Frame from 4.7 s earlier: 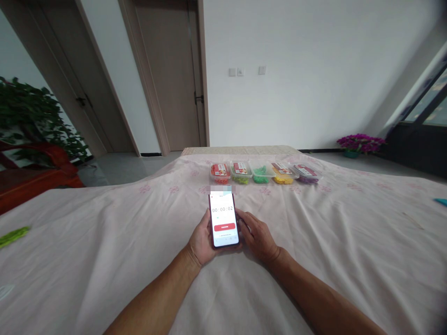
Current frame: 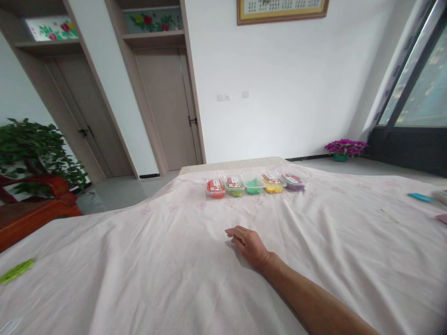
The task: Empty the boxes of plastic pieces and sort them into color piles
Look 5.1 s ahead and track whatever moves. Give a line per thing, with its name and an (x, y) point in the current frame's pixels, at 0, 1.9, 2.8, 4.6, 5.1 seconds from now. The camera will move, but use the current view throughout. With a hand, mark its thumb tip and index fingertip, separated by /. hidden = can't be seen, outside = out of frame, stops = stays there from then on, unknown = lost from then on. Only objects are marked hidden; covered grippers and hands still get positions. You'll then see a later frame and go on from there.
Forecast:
black-framed eyeglasses: hidden (217, 256) (225, 247) (67, 256) (67, 256)
right hand: (236, 239)/(225, 234) (257, 241)/(255, 237) (240, 234)/(231, 224) (227, 204)/(221, 199) (218, 195)/(217, 197)

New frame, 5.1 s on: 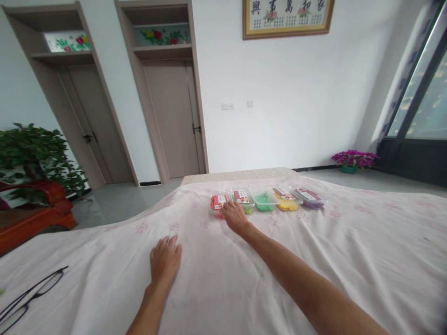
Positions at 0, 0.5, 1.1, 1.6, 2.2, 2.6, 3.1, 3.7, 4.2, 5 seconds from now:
clear plastic box with red label: (219, 205) (214, 241) (217, 246) (216, 247) (215, 251) (221, 253) (224, 261) (218, 260) (220, 245) (229, 242)
bunch of orange plastic pieces: (219, 209) (214, 247) (218, 250) (216, 250) (216, 252) (221, 254) (224, 262) (222, 262) (221, 248) (229, 242)
right hand: (224, 213)/(223, 214) (232, 259)/(225, 256) (231, 252)/(223, 242) (229, 258)/(221, 243) (231, 270)/(225, 255) (240, 258)/(231, 244) (249, 238)/(240, 231) (237, 264)/(229, 261) (237, 254)/(229, 252) (247, 233)/(242, 234)

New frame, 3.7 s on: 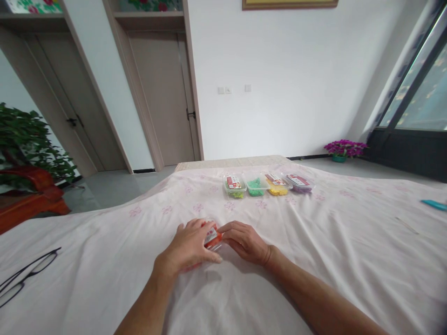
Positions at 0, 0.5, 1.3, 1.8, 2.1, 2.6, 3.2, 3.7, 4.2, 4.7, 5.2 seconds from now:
clear plastic box with red label: (210, 238) (212, 225) (220, 223) (219, 222) (219, 220) (218, 218) (214, 217) (214, 219) (212, 218) (211, 220) (227, 214)
bunch of orange plastic pieces: (213, 240) (213, 228) (220, 223) (219, 222) (219, 220) (219, 218) (213, 217) (213, 218) (212, 218) (217, 222) (228, 224)
left hand: (217, 259)/(218, 225) (213, 233)/(205, 207) (213, 216)/(220, 220) (220, 217)/(223, 220) (221, 215)/(223, 219) (222, 214)/(217, 218) (223, 217)/(214, 214) (225, 219)/(212, 211) (224, 221)/(209, 211) (220, 221)/(202, 209) (236, 238)/(218, 204)
right hand: (227, 241)/(219, 240) (227, 233)/(221, 231) (237, 214)/(233, 215) (235, 217)/(231, 218) (238, 214)/(234, 214) (240, 212)/(237, 210) (232, 226)/(227, 218) (231, 229)/(225, 221) (227, 229)/(222, 221) (246, 219)/(236, 213) (246, 212)/(245, 213)

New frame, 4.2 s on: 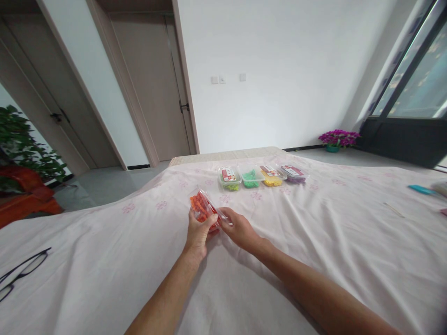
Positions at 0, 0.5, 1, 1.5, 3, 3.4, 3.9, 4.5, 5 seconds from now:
clear plastic box with red label: (206, 211) (205, 213) (221, 207) (223, 203) (212, 208) (212, 207) (213, 204) (212, 206) (210, 211)
bunch of orange plastic pieces: (205, 211) (212, 214) (223, 216) (239, 223) (233, 239) stops
left hand: (218, 213)/(202, 204) (213, 213)/(196, 203) (229, 230)/(210, 197) (230, 231)/(207, 191) (210, 212)/(207, 203) (208, 212)/(211, 204) (215, 213)/(210, 202) (205, 209)/(206, 207) (200, 209)/(207, 208)
right hand: (221, 221)/(216, 213) (240, 211)/(231, 205) (240, 203)/(239, 204) (243, 201)/(240, 204) (219, 228)/(215, 207) (218, 230)/(212, 207) (219, 230)/(212, 210) (222, 225)/(215, 219) (226, 219)/(218, 215)

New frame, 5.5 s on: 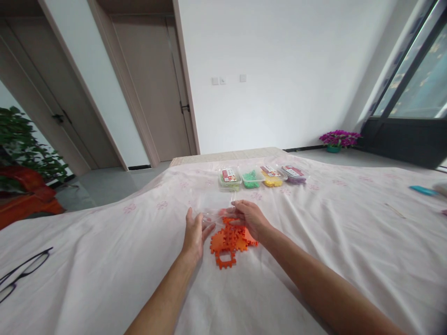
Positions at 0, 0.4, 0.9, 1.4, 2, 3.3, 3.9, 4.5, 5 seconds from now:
clear plastic box with red label: (211, 210) (196, 204) (127, 213) (83, 235) (87, 232) stops
bunch of orange plastic pieces: (232, 237) (232, 237) (232, 237) (232, 237) (244, 231) (239, 224) stops
left hand: (205, 214)/(191, 207) (189, 210)/(183, 206) (125, 220)/(119, 220) (77, 238)/(56, 241) (241, 248)/(230, 212) (226, 218)/(221, 205) (228, 225)/(233, 219) (240, 226)/(225, 204) (241, 231)/(245, 223)
right hand: (232, 202)/(232, 205) (240, 196)/(235, 202) (255, 199)/(250, 200) (242, 208)/(237, 203) (235, 213)/(231, 207) (236, 211)/(231, 203) (244, 201)/(244, 213) (245, 200)/(239, 200) (256, 194)/(247, 196)

